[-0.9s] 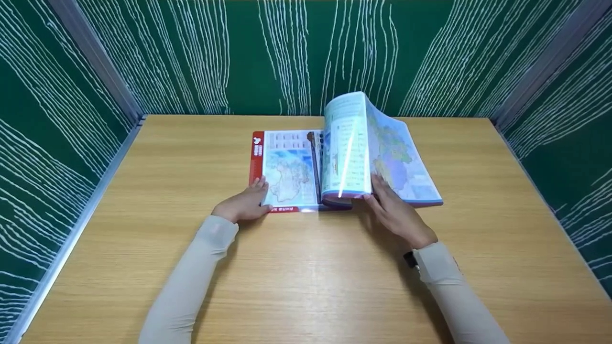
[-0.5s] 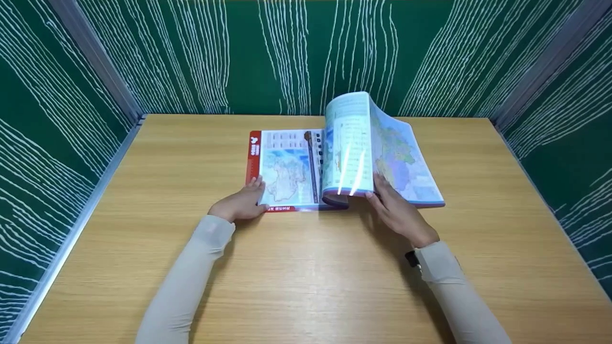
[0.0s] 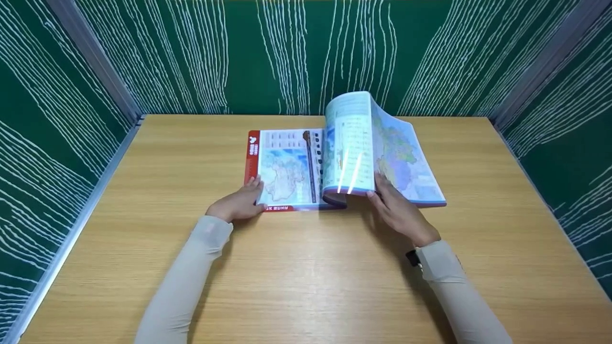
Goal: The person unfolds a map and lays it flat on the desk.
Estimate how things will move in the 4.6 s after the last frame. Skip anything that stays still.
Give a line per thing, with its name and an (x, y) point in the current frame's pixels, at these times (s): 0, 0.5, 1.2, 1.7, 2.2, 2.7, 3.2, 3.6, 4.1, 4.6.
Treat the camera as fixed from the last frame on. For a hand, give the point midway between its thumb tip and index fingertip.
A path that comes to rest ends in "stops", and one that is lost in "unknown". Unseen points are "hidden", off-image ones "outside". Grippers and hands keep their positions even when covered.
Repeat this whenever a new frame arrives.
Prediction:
left hand: (279, 193) (282, 193) (278, 191) (275, 190) (272, 192) (270, 191) (267, 190) (263, 190) unknown

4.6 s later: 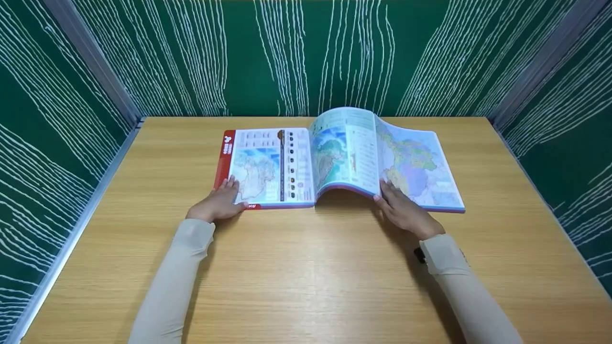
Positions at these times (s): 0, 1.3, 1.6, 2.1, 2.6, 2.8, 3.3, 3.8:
colorful fold-out map: (342, 154) (338, 156) (337, 157) (336, 160) (336, 162) stops
left hand: (255, 191) (247, 192) stops

